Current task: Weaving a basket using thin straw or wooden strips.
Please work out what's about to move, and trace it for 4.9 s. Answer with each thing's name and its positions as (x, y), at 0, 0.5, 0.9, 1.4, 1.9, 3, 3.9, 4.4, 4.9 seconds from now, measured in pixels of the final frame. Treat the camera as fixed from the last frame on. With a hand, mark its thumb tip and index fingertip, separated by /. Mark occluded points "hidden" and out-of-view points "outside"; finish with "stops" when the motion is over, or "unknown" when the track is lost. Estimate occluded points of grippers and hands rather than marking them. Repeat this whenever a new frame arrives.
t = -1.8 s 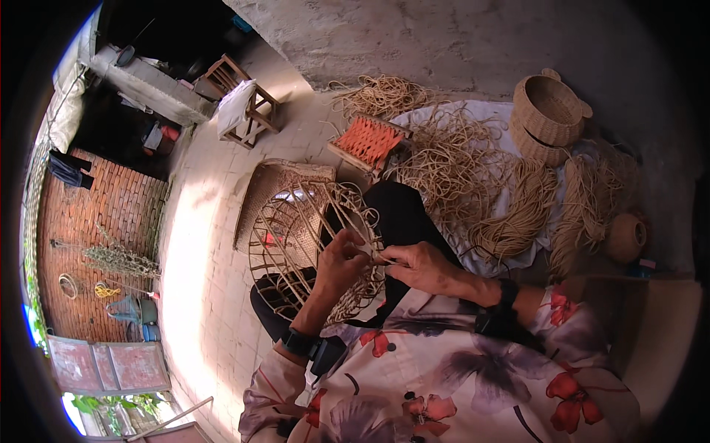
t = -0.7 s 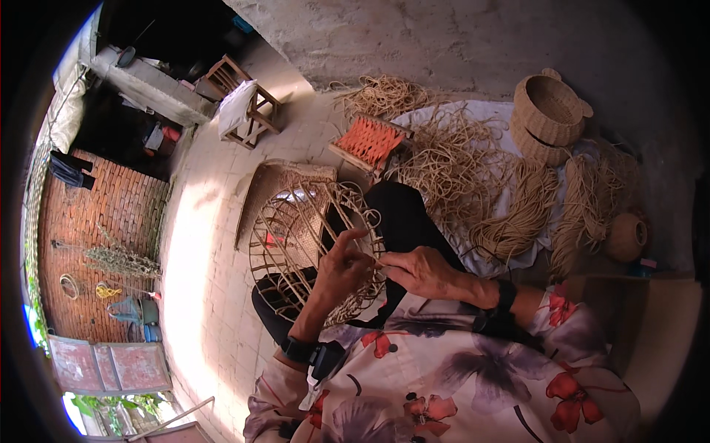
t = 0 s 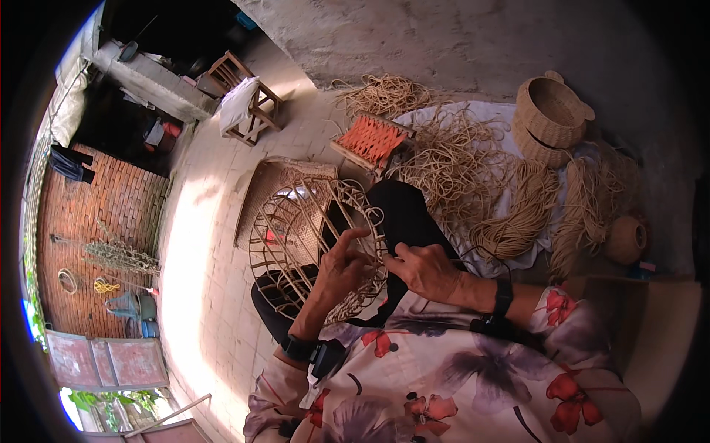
straw weaving strand: (382, 259) (378, 254) (383, 253) (382, 255) (380, 250) (380, 256) (309, 330) (360, 275) (362, 270)
left hand: (359, 265)/(365, 235) (360, 256)/(372, 228) (366, 258)/(372, 229) (363, 263)/(374, 229) (367, 260)/(382, 229) (368, 270)/(382, 235) (277, 360)/(284, 348) (345, 295)/(338, 279) (346, 284)/(341, 281)
right hand: (401, 270)/(391, 262) (393, 267)/(391, 264) (398, 255)/(402, 252) (399, 260)/(398, 256) (397, 255)/(395, 254) (392, 272)/(391, 265) (388, 249)/(384, 245) (386, 255)/(379, 252) (390, 260)/(378, 255)

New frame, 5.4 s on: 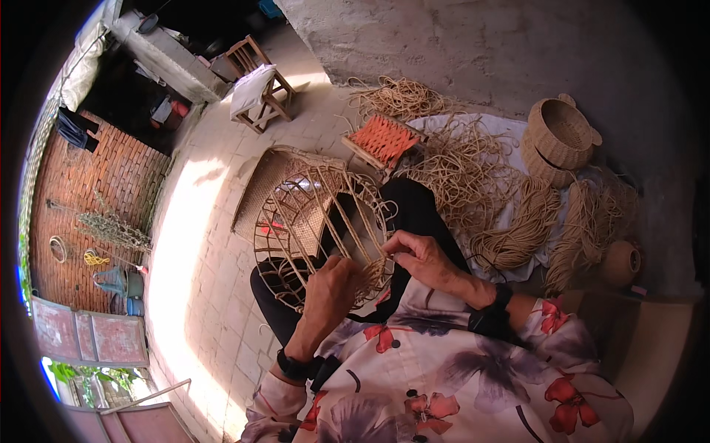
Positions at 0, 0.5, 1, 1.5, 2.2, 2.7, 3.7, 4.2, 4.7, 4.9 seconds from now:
straw weaving strand: (372, 264) (370, 266) (367, 269) (367, 269) (366, 272) (369, 268) (354, 271) stops
left hand: (358, 273)/(353, 266) (354, 279)/(350, 280) (349, 283)/(347, 283) (350, 285)/(348, 283) (347, 284)/(347, 284) (348, 280)/(348, 281) (326, 281)/(323, 282) (329, 287)/(327, 287) stops
right hand: (400, 257)/(388, 251) (398, 260)/(390, 244) (401, 255)/(396, 252) (400, 255)/(391, 253) (401, 258)/(391, 246) (409, 247)/(400, 239) (410, 246)/(395, 237) (405, 254)/(400, 245) (405, 259)/(396, 245) (400, 250)/(395, 244)

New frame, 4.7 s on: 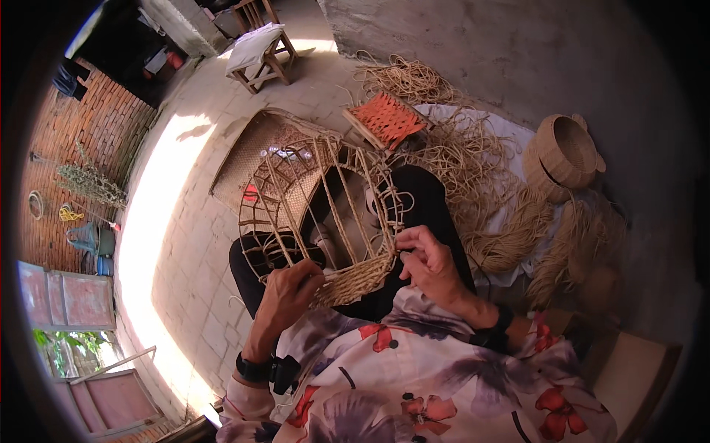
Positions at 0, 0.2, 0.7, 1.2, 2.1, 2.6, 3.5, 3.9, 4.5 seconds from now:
straw weaving strand: (355, 266) (355, 266) (355, 266) (354, 267) (397, 299) (396, 280) (392, 253) stops
left hand: (319, 279)/(317, 277) (317, 280)/(316, 278) (312, 281)/(310, 279) (308, 276)/(306, 275) (396, 334)/(398, 328) (380, 296)/(388, 283) (358, 252)/(370, 231) (357, 246)/(368, 227) (361, 246)/(371, 228)
right hand: (407, 255)/(400, 239) (405, 245)/(400, 238) (408, 244)/(406, 240) (411, 250)/(409, 244) (390, 277)/(391, 276) (406, 264)/(411, 264) (394, 256)/(407, 258) stops

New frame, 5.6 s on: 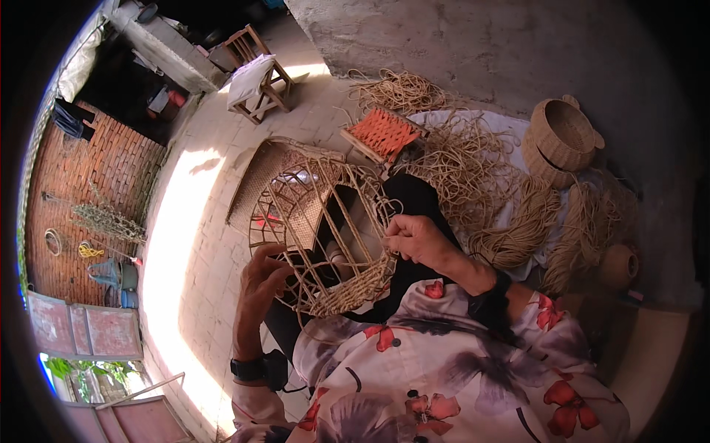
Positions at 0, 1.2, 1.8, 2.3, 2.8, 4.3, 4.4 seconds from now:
straw weaving strand: (383, 238) (424, 216) (402, 202) (391, 243) (392, 245) stops
left hand: (286, 266)/(284, 251) (371, 238)/(371, 234) (379, 243)/(379, 242) (377, 253)/(381, 251) (381, 247)/(381, 248) (382, 250)/(392, 240) (383, 251)/(393, 240)
right hand: (384, 243)/(389, 244) (500, 185)/(497, 188) (393, 219)/(386, 219) (407, 256)/(402, 250) (399, 261)/(400, 255) stops

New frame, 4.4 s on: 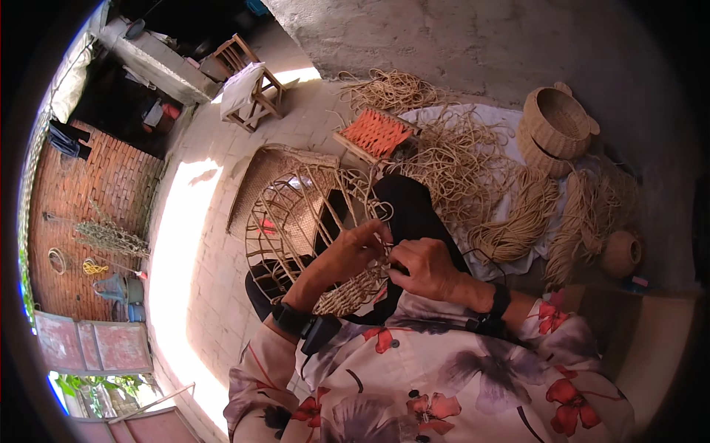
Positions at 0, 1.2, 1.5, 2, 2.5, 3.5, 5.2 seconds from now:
straw weaving strand: (386, 250) (408, 330) (306, 170) (354, 213) (366, 209) (352, 227) (314, 225)
left hand: (377, 253)/(387, 242) (360, 277)/(366, 270) (335, 263)/(343, 269) (347, 230)/(344, 224) (358, 226)/(357, 218) (324, 281)/(335, 276) (310, 252)/(308, 247)
right hand: (392, 265)/(399, 259) (463, 370)/(439, 372) (398, 256)/(393, 250) (387, 283)/(379, 258) (390, 284)/(384, 264) (392, 254)/(385, 250) (366, 289)/(347, 277)

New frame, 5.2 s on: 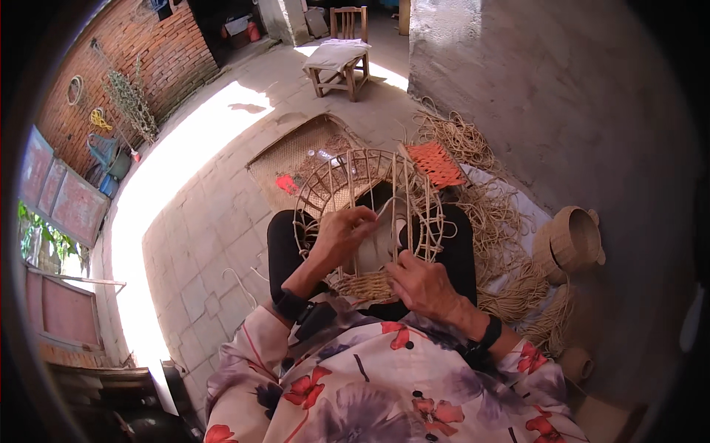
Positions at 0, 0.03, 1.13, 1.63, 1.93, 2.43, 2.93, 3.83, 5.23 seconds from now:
straw weaving strand: (385, 207) (388, 208) (333, 232) (351, 218) (355, 214) (330, 237) (338, 282) (317, 246) (316, 184)
left hand: (367, 227)/(365, 222) (373, 226)/(368, 220) (315, 254)/(324, 252) (349, 216)/(356, 204) (338, 251)/(346, 217) (335, 272)/(336, 265) (332, 285)/(325, 284) (334, 280)/(323, 262) (314, 185)/(321, 178)
right hand: (398, 285)/(389, 266) (397, 284)/(389, 266) (376, 284)/(360, 272) (369, 295)/(361, 273) (360, 290)/(359, 279) (365, 287)/(361, 276) (383, 257)/(378, 250) (337, 271)/(329, 257) (311, 189)/(326, 193)

